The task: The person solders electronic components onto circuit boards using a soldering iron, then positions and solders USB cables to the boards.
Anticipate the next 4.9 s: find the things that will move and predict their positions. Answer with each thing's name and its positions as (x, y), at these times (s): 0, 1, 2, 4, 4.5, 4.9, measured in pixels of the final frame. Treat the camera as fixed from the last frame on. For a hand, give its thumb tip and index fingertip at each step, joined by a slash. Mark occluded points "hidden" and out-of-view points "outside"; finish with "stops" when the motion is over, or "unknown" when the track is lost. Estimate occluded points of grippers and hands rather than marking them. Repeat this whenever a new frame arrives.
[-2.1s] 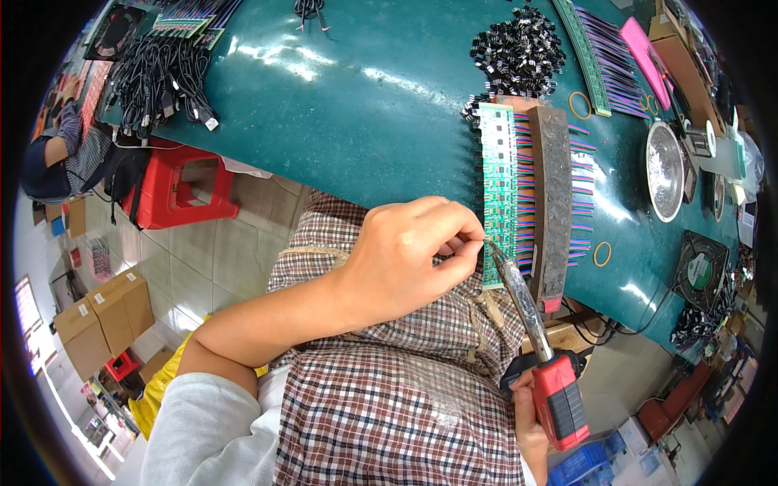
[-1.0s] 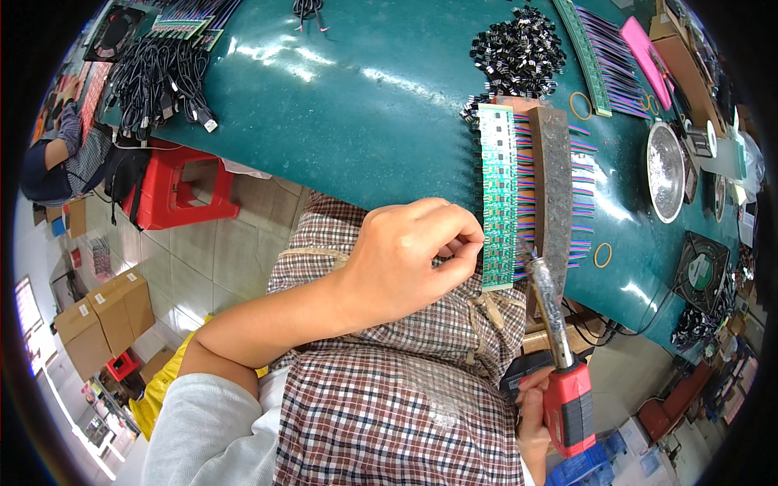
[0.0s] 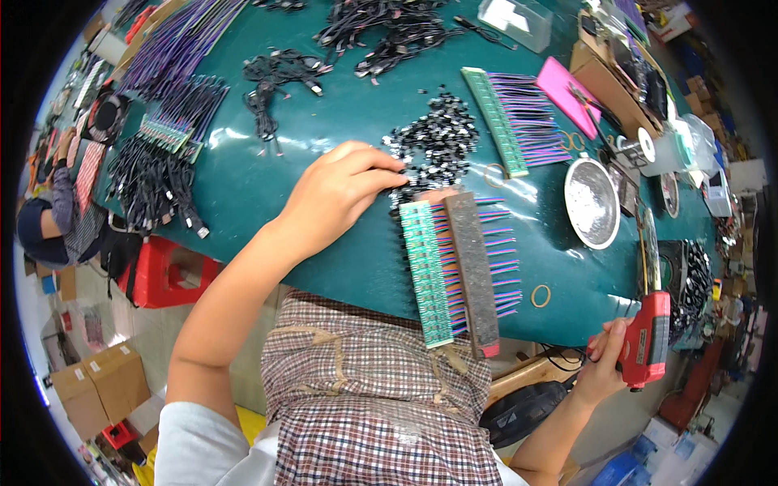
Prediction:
red soldering gun: (649, 322) (644, 303) hidden (524, 406) stops
left hand: (374, 189)/(396, 179) (371, 190)/(358, 186) (393, 241)/(388, 234) (415, 318)/(415, 315) stops
right hand: (618, 323)/(619, 320) (617, 318)/(648, 305) (616, 271)/(649, 257) (484, 425)/(488, 420) stops

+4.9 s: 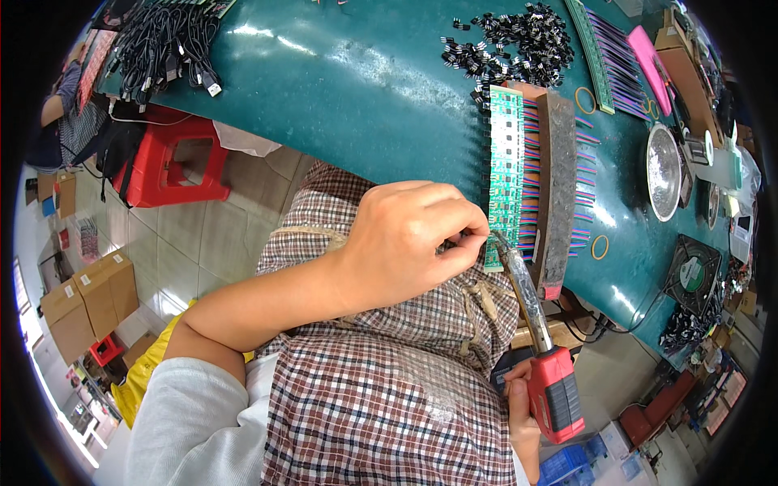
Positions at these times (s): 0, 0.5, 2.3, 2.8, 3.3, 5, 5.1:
right hand: (503, 383)/(510, 379) (503, 384)/(510, 380) (503, 387)/(509, 384) (502, 386)/(509, 381) (507, 385)/(513, 382) (479, 220)/(477, 219) (482, 227)/(480, 226)

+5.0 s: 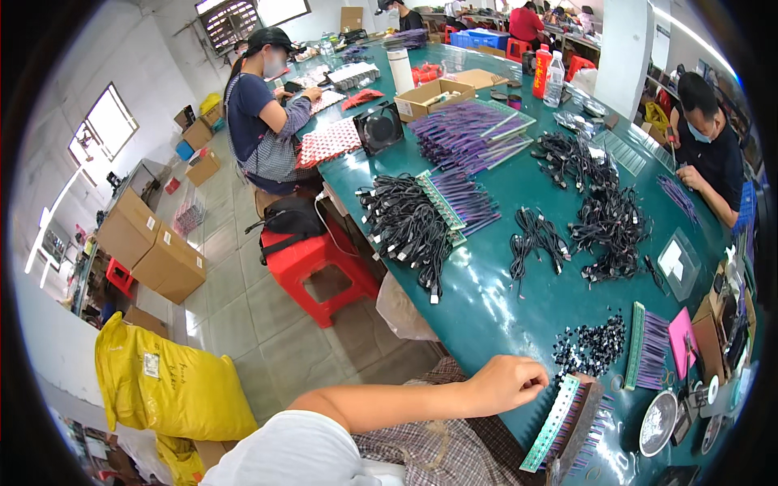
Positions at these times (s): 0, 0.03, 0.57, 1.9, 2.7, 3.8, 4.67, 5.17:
small black electronic component: hidden hidden hidden hidden hidden (544, 355) (518, 457) (520, 456)
left hand: (540, 386)/(541, 380) (538, 393)/(542, 387) (515, 446)/(518, 442) unknown
right hand: (519, 443)/(519, 441) (519, 448)/(518, 447) outside outside outside outside outside outside

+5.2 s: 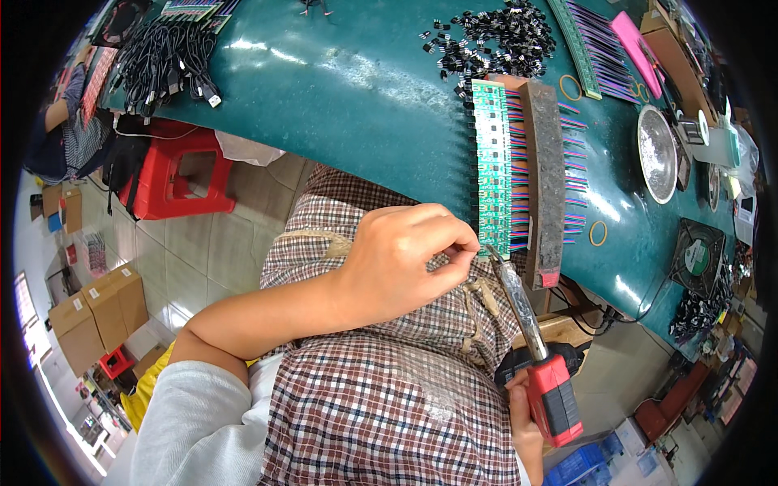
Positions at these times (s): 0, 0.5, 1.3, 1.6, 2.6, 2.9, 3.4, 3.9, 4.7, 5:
red soldering gun: (548, 379) (548, 380) (552, 383) (548, 383) (680, 299) (669, 296) (686, 280) (680, 218) (608, 146) (569, 168)
right hand: (500, 391)/(513, 385) (501, 390)/(515, 384) (503, 395)/(517, 389) (502, 393)/(513, 387) (651, 292)/(661, 280) (640, 292)/(652, 280) (649, 270)/(677, 256) (636, 244)/(644, 248) (518, 210)/(518, 203) (532, 230)/(577, 181)

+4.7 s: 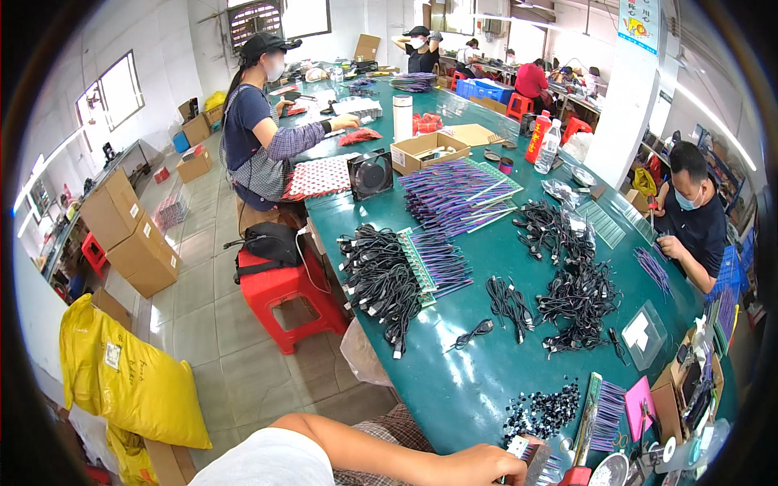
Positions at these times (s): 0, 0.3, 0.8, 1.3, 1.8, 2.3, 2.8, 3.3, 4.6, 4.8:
red soldering gun: (576, 475) (535, 485) outside outside outside outside outside outside outside outside
black bundled USB cable: hidden hidden (508, 469) (511, 433) (519, 432) (520, 433) (522, 432) (525, 431) (474, 422) (474, 422)
left hand: outside outside (511, 485)/(508, 480) (506, 441)/(504, 438) (512, 438)/(506, 435) (509, 438)/(504, 436) (510, 437)/(505, 436) (513, 438)/(509, 435) (527, 456)/(526, 447) (517, 454)/(531, 441)
right hand: outside outside outside/(552, 483) outside outside outside outside outside outside outside

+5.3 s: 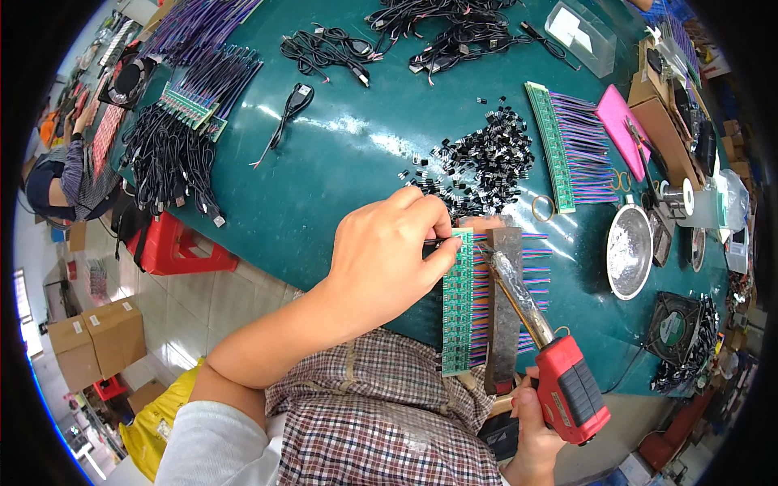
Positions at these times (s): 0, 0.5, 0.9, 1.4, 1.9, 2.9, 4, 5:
red soldering gun: (563, 368) (554, 360) (554, 359) (578, 359) (593, 356) (596, 368) (559, 366) (564, 373)
black bundled USB cable: (432, 244) (429, 241) (434, 240) (438, 240) (404, 237) hidden hidden hidden
black bundled USB cable: (289, 115) (289, 115) (289, 115) (289, 115) (289, 115) (424, 242) (456, 244) (457, 242)
left hand: (447, 241)/(434, 235) (449, 238)/(435, 230) (448, 238)/(434, 232) (451, 239)/(437, 230) (391, 192)/(385, 177) (417, 239)/(421, 235) (443, 243)/(448, 233) (444, 243)/(448, 233)
right hand: (524, 388)/(537, 370) (510, 383)/(519, 374) (509, 383)/(521, 371) (530, 380)/(543, 373) (556, 373)/(561, 373) (550, 384)/(556, 384) (516, 385)/(524, 380) (516, 394)/(529, 380)

